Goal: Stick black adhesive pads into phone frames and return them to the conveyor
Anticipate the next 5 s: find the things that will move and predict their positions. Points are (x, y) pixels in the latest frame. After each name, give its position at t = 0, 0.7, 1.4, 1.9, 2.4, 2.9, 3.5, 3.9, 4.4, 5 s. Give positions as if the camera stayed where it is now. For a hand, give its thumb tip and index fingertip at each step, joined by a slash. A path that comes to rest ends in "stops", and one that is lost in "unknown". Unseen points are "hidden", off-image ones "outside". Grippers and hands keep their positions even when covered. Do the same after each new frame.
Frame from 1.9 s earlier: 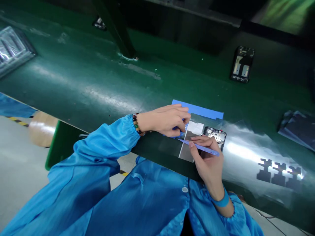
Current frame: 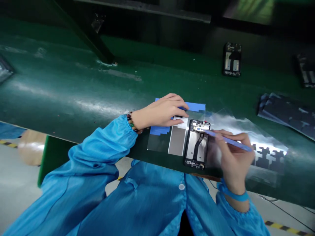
blue tweezers: (227, 140) (201, 134) (216, 172) (225, 171) (291, 175) (307, 167) (239, 152) (240, 153) (229, 150) (227, 148)
black phone frame: (197, 144) (197, 144) (197, 143) (197, 145) (196, 138) (196, 138) (198, 145) stops
black adhesive pad: (250, 153) (250, 153) (250, 153) (250, 153) (250, 153) (267, 151) (212, 136) (212, 137) (202, 134) (202, 135)
left hand: (184, 121)/(188, 118) (174, 131)/(171, 130) (186, 166)/(182, 165) (185, 168)/(184, 164) (222, 173)/(222, 162) (226, 177)/(235, 156) (195, 131)/(200, 128) (195, 131)/(203, 126) (196, 131)/(204, 122) (196, 132)/(201, 126)
right hand: (218, 135)/(228, 139) (193, 130)/(201, 135) (207, 166)/(216, 173) (218, 166)/(228, 171) (275, 166)/(289, 175) (291, 158)/(305, 169) (230, 143)/(241, 153) (231, 145)/(242, 155) (220, 141)/(231, 150) (218, 140)/(229, 149)

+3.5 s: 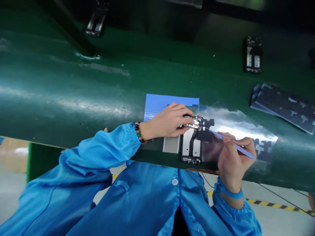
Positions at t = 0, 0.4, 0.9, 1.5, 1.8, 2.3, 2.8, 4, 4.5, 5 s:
blue tweezers: (232, 144) (233, 145) (223, 143) (220, 141) (225, 143) (242, 144) (246, 144) (244, 141) (256, 138) (233, 137)
black phone frame: (192, 140) (192, 140) (192, 140) (192, 139) (192, 140) (190, 149) (192, 152) (202, 41) stops
black phone frame: (97, 20) (97, 20) (97, 20) (97, 20) (97, 20) (97, 20) (97, 20) (127, 1) (195, 104) (192, 144)
black adhesive pad: (206, 130) (205, 131) (196, 129) (195, 130) (196, 130) (194, 140) (199, 143) (206, 34) stops
left hand: (189, 126)/(194, 123) (189, 126)/(197, 120) (189, 126)/(197, 116) (190, 127)/(195, 121) (188, 126)/(200, 122) (188, 172)/(191, 167) (186, 173)/(193, 172) (135, 8)/(131, 15) (197, 100)/(193, 80) (198, 125)/(195, 115)
right hand: (224, 136)/(234, 146) (224, 138)/(235, 147) (213, 135)/(224, 143) (212, 134)/(222, 142) (219, 136)/(228, 144) (236, 135)/(243, 143) (243, 136)/(245, 144) (240, 136)/(243, 138) (270, 138)/(252, 134) (228, 136)/(226, 133)

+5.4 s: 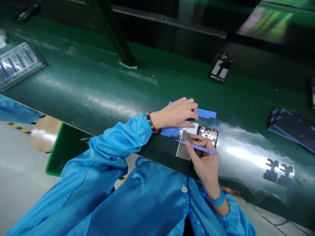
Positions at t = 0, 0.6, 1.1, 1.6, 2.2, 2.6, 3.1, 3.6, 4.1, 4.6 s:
blue tweezers: (196, 147) (206, 144) (238, 145) (236, 143) (298, 185) (305, 189) (259, 165) (235, 155) (234, 155) (241, 157)
black adhesive pad: (272, 170) (272, 170) (272, 170) (272, 170) (272, 170) (264, 173) (226, 148) (209, 141) stops
left hand: (195, 125)/(194, 119) (192, 125)/(186, 123) (204, 138)/(207, 134) (203, 138)/(204, 136) (229, 166)/(230, 166) (245, 190)/(251, 175) (203, 136)/(211, 130) (203, 136)/(210, 131) (203, 136)/(208, 131) (199, 135)/(207, 131)
right hand: (187, 143)/(192, 148) (198, 140)/(206, 145) (225, 138)/(235, 145) (226, 138)/(234, 144) (284, 174)/(293, 183) (294, 179)/(312, 195) (250, 157)/(261, 169) (226, 147)/(236, 157) (225, 146)/(236, 157) (233, 149)/(239, 156)

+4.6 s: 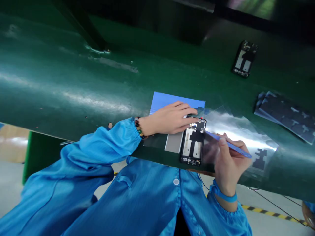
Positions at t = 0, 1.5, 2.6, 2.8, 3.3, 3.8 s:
blue tweezers: (228, 144) (197, 131) (210, 170) (210, 170) (249, 168) (249, 168)
black phone frame: (193, 141) (193, 142) (195, 141) (195, 142) (193, 152) (224, 43)
black adhesive pad: (197, 132) (197, 133) (199, 134) (200, 134) (198, 144) (226, 44)
left hand: (188, 126)/(196, 122) (170, 130)/(172, 128) (181, 163)/(181, 162) (182, 163)/(182, 162) (178, 175)/(178, 174) (195, 57)/(191, 53)
right hand: (221, 138)/(226, 143) (188, 127)/(196, 130) (200, 164)/(207, 171) (200, 164)/(208, 171) (243, 157)/(248, 167) (244, 157)/(244, 164)

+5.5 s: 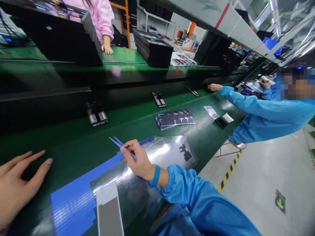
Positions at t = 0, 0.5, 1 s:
right hand: (120, 150)/(122, 148) (112, 163)/(113, 148) (111, 166)/(113, 153)

